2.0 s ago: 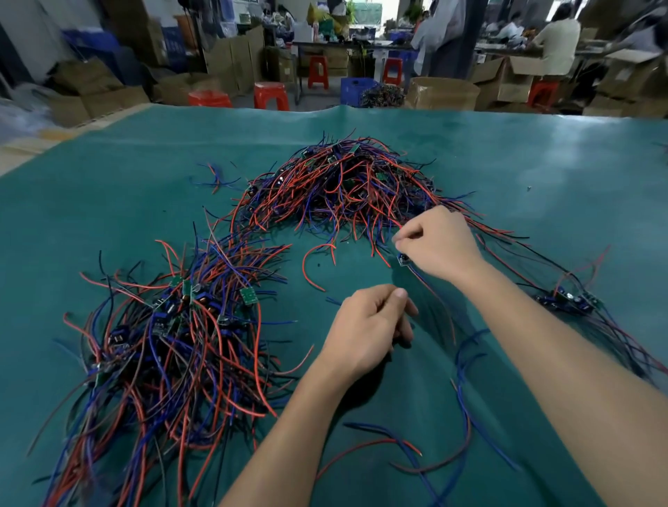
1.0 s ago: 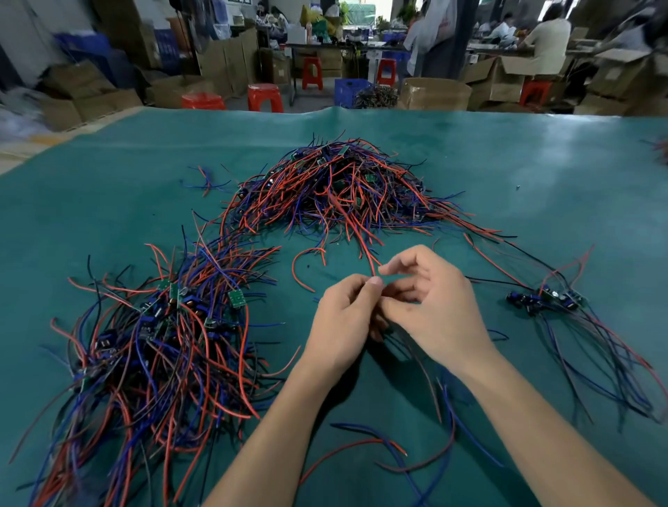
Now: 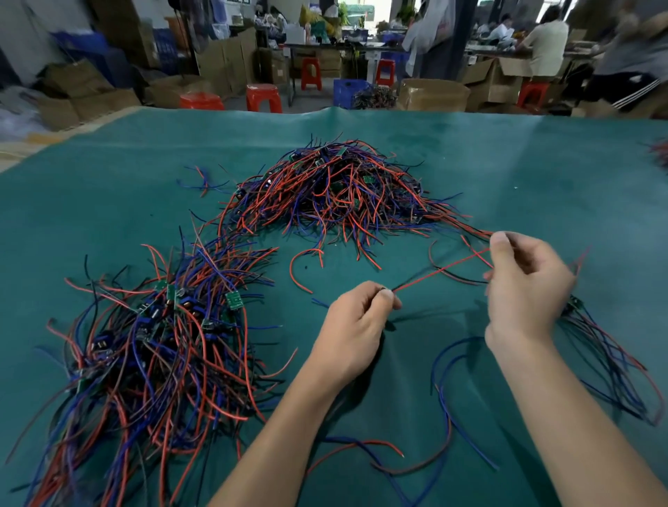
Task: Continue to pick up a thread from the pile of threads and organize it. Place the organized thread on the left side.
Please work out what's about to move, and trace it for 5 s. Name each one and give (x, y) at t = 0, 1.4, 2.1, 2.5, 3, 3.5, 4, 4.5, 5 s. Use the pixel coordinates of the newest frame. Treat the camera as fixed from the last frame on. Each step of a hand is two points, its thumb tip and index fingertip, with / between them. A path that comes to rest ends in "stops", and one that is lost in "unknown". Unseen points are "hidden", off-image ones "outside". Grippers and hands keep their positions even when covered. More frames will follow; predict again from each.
small circuit board with wires: (394, 294) (198, 303) (198, 303) hidden hidden hidden hidden hidden hidden
small circuit board with wires: hidden hidden (386, 242) (373, 264) (399, 263) (402, 265) (404, 287) (408, 290) (393, 280)
left hand: (387, 293)/(400, 310) (385, 316)/(394, 330) (386, 299)/(386, 287) (369, 281)/(380, 294) (374, 302)/(389, 293) (382, 319)/(403, 314) (403, 302)/(406, 313) (398, 304)/(403, 318) (381, 296)/(388, 308)
right hand: (507, 232)/(501, 238) (247, 222)/(266, 228) (391, 248)/(384, 246) (389, 318)/(380, 309) (411, 280)/(408, 293) (404, 277)/(403, 273) (403, 279)/(393, 275) (417, 266)/(421, 270) (502, 245)/(491, 255)

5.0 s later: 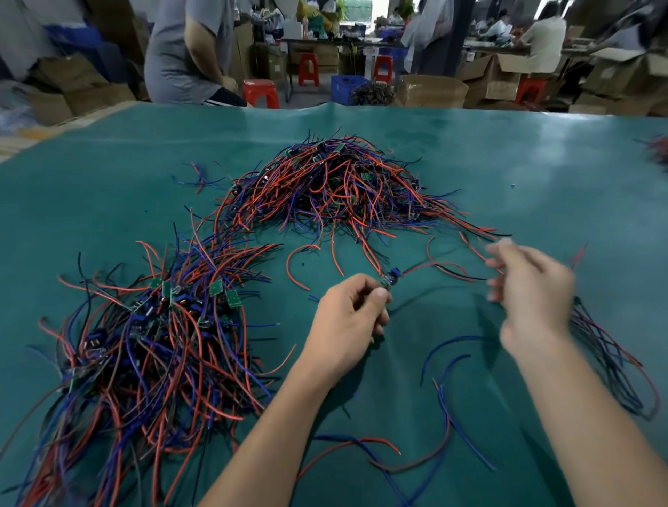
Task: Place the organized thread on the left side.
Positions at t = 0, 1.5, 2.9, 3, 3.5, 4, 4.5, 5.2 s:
small circuit board with wires: (391, 277) (218, 288) stops
small circuit board with wires: hidden hidden (348, 259) (356, 260) (410, 274) (414, 280) (410, 296) (391, 281)
left hand: (379, 293)/(386, 305) (391, 307)/(397, 322) (366, 275)/(371, 288) (366, 279)/(374, 289) (399, 307)/(406, 322) (400, 300)/(406, 300) (406, 297)/(406, 311) (378, 286)/(387, 299)
right hand: (500, 242)/(490, 252) (324, 255)/(337, 258) (376, 326)/(392, 338) (369, 345)/(388, 352) (399, 283)/(410, 281) (393, 292)/(403, 277) (404, 280)/(401, 283) (447, 251)/(438, 272)

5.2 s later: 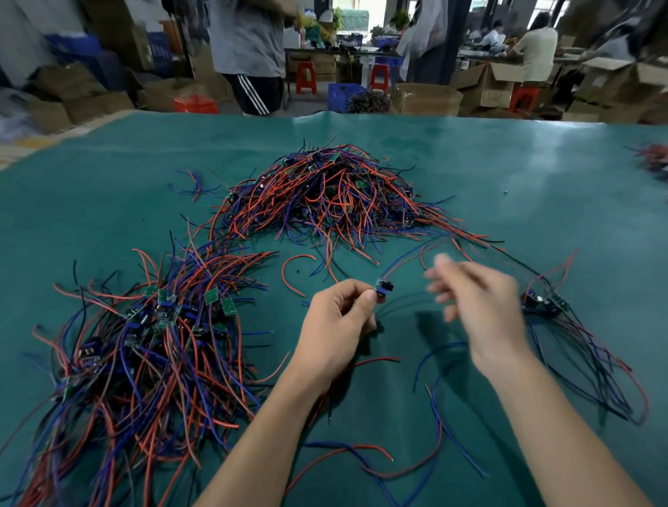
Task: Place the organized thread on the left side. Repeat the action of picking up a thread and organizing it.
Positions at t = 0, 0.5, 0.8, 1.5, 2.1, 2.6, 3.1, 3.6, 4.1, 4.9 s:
small circuit board with wires: (383, 289) (491, 236) (382, 145) hidden hidden hidden hidden hidden hidden hidden
small circuit board with wires: hidden hidden hidden (347, 240) (365, 298) (392, 288) (397, 299) (399, 300) (388, 281) (385, 213)
left hand: (370, 293)/(379, 306) (391, 315)/(400, 329) (384, 314)/(397, 327) (379, 308)/(393, 317) (356, 283)/(370, 299) (375, 300)/(380, 313) (388, 301)/(390, 325) (385, 302)/(388, 326) (375, 300)/(382, 316) (373, 320)/(394, 324)
right hand: (438, 259)/(429, 279) (499, 222)/(490, 242) (377, 110)/(369, 145) (344, 245)/(354, 251) (368, 316)/(383, 326) (396, 273)/(389, 291) (394, 277)/(390, 285) (509, 243)/(497, 253) (381, 286)/(380, 290) (382, 195)/(376, 214)

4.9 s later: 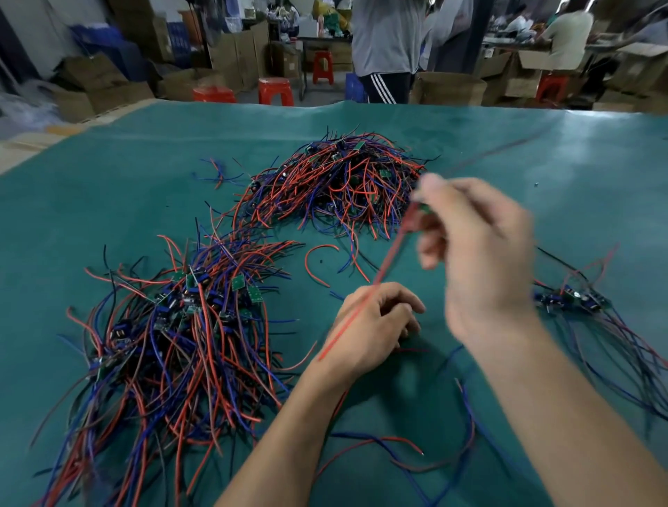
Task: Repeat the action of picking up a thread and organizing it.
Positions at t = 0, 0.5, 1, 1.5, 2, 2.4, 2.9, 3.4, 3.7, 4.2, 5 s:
small circuit board with wires: (422, 201) (200, 279) (200, 279) hidden hidden hidden hidden hidden hidden hidden hidden
small circuit board with wires: hidden hidden hidden hidden (413, 222) (395, 269) (417, 285) (456, 270) (423, 309) (426, 290) (418, 276)
left hand: (400, 313)/(423, 317) (398, 308)/(418, 310) (399, 309)/(419, 306) (399, 310)/(417, 307) (393, 310)/(414, 305) (382, 272)/(401, 287) (407, 301)/(413, 302) (393, 276)/(413, 288) (424, 281)/(427, 320) (421, 301)/(423, 315) (415, 290)/(420, 307)
right hand: (422, 181)/(414, 201) (340, 210)/(331, 191) (397, 217)/(386, 216) (381, 231)/(399, 234) (412, 228)/(422, 237) (395, 317)/(425, 325) (427, 276)/(428, 299) (461, 256)/(433, 254) (414, 279)/(396, 276) (435, 270)/(426, 277) (415, 277)/(408, 291)

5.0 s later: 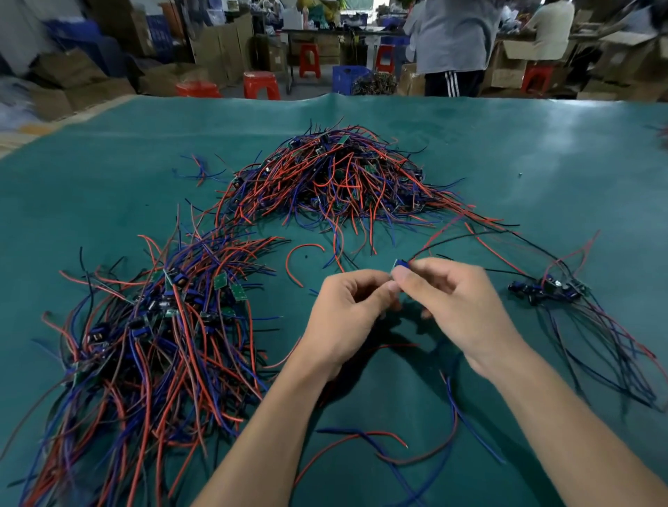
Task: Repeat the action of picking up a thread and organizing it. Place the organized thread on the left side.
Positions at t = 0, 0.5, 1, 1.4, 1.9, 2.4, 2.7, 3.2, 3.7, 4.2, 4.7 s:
small circuit board with wires: (401, 268) (515, 220) (301, 189) (242, 311) stops
small circuit board with wires: hidden hidden hidden hidden (405, 211) (377, 294) (384, 291) (386, 293) (408, 280) (405, 283) (420, 295)
left hand: (398, 282)/(403, 299) (417, 303)/(420, 318) (398, 297)/(409, 314) (401, 293)/(412, 307) (399, 293)/(407, 307) (373, 266)/(383, 281) (382, 275)/(392, 269) (375, 268)/(373, 283) (393, 266)/(401, 285) (395, 292)/(407, 298) (396, 302)/(411, 316)
right hand: (397, 269)/(391, 283) (506, 215)/(506, 235) (295, 161)/(293, 202) (370, 210)/(368, 191) (408, 211)/(402, 208) (382, 302)/(377, 291) (382, 290)/(397, 289) (390, 295)/(387, 288) (413, 273)/(410, 270) (413, 268)/(408, 264) (507, 239)/(508, 244)

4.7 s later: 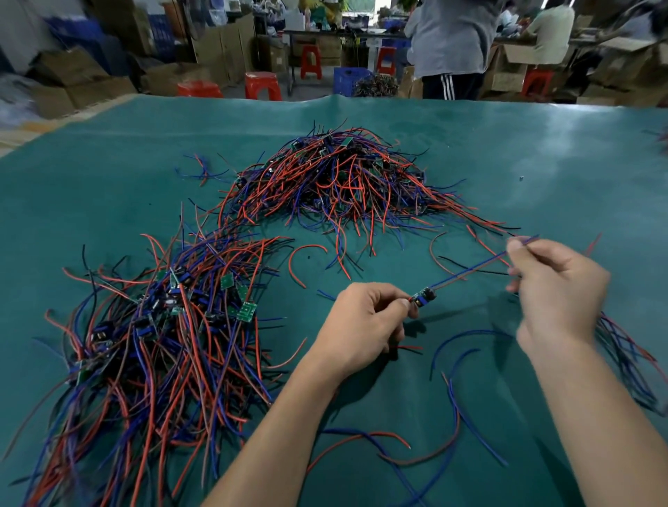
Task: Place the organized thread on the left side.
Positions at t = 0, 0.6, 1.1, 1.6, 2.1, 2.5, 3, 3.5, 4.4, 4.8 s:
small circuit board with wires: (424, 297) (418, 276) (520, 227) (229, 231) hidden hidden hidden hidden hidden hidden
small circuit board with wires: hidden hidden hidden hidden hidden (416, 211) (369, 258) (382, 265) (418, 289) (416, 292)
left hand: (399, 303)/(414, 318) (397, 292)/(406, 306) (402, 302)/(417, 317) (389, 308)/(407, 318) (388, 304)/(404, 306) (388, 305)/(404, 306) (380, 268)/(391, 290) (382, 278)/(391, 298) (410, 294)/(416, 305) (406, 301)/(411, 301)
right hand: (510, 242)/(511, 247) (407, 281)/(414, 270) (507, 230)/(524, 226) (227, 204)/(236, 186) (390, 207)/(391, 218) (430, 209)/(432, 215) (387, 322)/(393, 339) (368, 336)/(374, 360) (416, 275)/(414, 272) (419, 270)/(420, 274)

